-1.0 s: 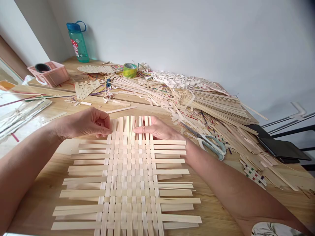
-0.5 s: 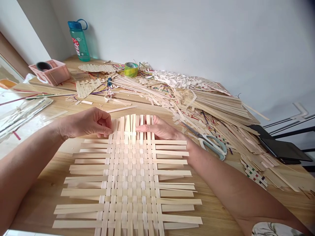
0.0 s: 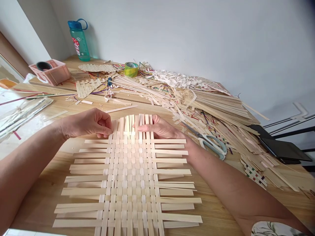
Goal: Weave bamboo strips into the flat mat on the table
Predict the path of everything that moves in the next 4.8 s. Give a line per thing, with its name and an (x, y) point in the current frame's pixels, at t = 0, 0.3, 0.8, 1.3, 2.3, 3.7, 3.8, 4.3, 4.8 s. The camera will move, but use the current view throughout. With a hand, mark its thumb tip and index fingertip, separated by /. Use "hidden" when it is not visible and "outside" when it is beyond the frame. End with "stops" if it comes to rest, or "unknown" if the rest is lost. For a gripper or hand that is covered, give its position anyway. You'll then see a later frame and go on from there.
woven bamboo mat: (130, 178) (130, 179) (130, 179) (130, 174) (133, 174) (133, 174) (133, 173) (131, 172) (130, 170)
thin bamboo strip: (104, 133) (103, 133) (105, 132) (104, 128) (109, 129) stops
left hand: (112, 134)/(108, 134) (110, 133)/(106, 134) (113, 133)/(109, 134) (107, 128)/(105, 129) (109, 128)/(108, 129) (113, 129)/(110, 130) (114, 129)/(110, 130) (113, 130)/(108, 131) (112, 131)/(107, 131)
right hand: (138, 129)/(135, 128) (138, 129)/(131, 126) (139, 130)/(133, 127) (140, 127)/(135, 123) (142, 129)/(145, 129) (144, 128)/(142, 127) (144, 127)/(142, 127) (144, 131)/(144, 131) (142, 131)/(141, 128)

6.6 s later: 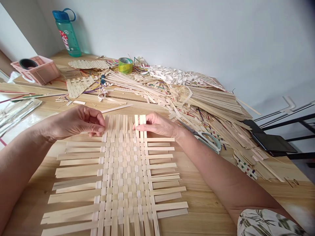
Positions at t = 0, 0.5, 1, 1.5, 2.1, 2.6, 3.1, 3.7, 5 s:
left hand: (106, 130)/(102, 132) (106, 133)/(102, 132) (97, 130)/(94, 132) (102, 132)/(99, 133) (100, 131)/(99, 133) (100, 132)/(99, 133) (104, 133)/(98, 134) (104, 133)/(94, 137) (101, 134)/(95, 136)
right hand: (136, 129)/(136, 133) (137, 125)/(135, 131) (137, 124)/(134, 131) (137, 126)/(136, 129) (141, 123)/(139, 125) (142, 124)/(138, 124) (139, 126)/(137, 128) (137, 134)/(137, 126) (135, 133)/(139, 129)

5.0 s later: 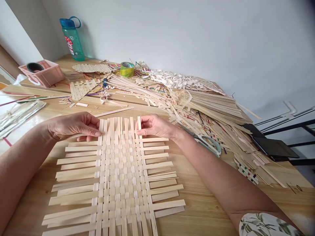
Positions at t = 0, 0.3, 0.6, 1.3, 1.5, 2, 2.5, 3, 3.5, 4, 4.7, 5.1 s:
woven bamboo mat: (121, 176) (123, 176) (122, 175) (123, 174) (125, 175) (125, 173) (127, 173) (127, 168) (128, 164) stops
thin bamboo strip: (104, 134) (106, 134) (104, 132) (103, 132) (105, 133) (107, 132) (109, 131) (107, 130) (107, 130) (109, 131) (123, 129) (127, 128)
left hand: (103, 135)/(96, 137) (104, 136)/(99, 137) (101, 133)/(101, 134) (99, 136)/(93, 141) (102, 136)/(96, 140) (101, 136)/(95, 140) (101, 134)/(101, 136) (98, 121)/(99, 124) (127, 147)/(131, 147) (125, 148)/(132, 145) (126, 147)/(132, 146) (125, 145)/(129, 136)
right hand: (136, 134)/(140, 131) (136, 128)/(136, 131) (138, 125)/(135, 130) (139, 124)/(136, 128) (139, 125)/(137, 129) (141, 126)/(139, 129) (143, 125)/(140, 127) (144, 123)/(137, 119) (143, 128)/(145, 120) (146, 127)/(150, 131) (157, 129)/(164, 134) (162, 130)/(169, 134)

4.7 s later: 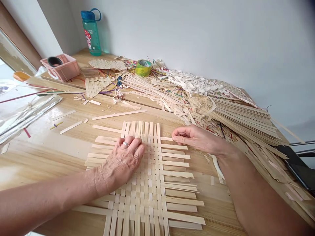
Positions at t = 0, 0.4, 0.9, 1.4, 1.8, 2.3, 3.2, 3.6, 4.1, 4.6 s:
left hand: (136, 152)/(141, 151) (135, 150)/(140, 141) (136, 149)/(137, 138) (138, 150)/(131, 134) (137, 149)/(132, 135) (139, 151)/(134, 134) (137, 146)/(139, 133) (138, 146)/(136, 129) (137, 147)/(130, 137) (138, 148)/(131, 134)
right hand: (171, 139)/(179, 144) (177, 141)/(184, 145) (172, 139)/(172, 140) (157, 139)/(157, 133) (145, 125)/(143, 127) (139, 123)/(146, 132) (142, 124)/(145, 132) (146, 124)/(144, 127) (141, 126)/(135, 124) (132, 123)/(138, 130)

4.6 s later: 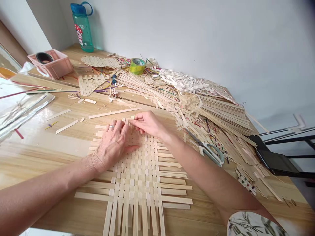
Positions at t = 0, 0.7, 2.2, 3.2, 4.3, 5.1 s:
left hand: (135, 144)/(128, 131) (135, 144)/(129, 131) (147, 141)/(145, 135) (146, 139)/(144, 137) (147, 140)/(145, 140) (126, 135)/(129, 132)
right hand: (129, 121)/(135, 127) (131, 121)/(137, 127) (159, 134)/(159, 138) (160, 139)/(160, 143) (162, 141)/(165, 145) (140, 151)/(141, 136)

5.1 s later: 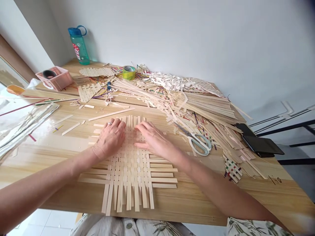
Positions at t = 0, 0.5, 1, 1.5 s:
right hand: (135, 145)/(135, 132) (129, 140)/(132, 130) (126, 140)/(133, 129) (154, 127)/(152, 131)

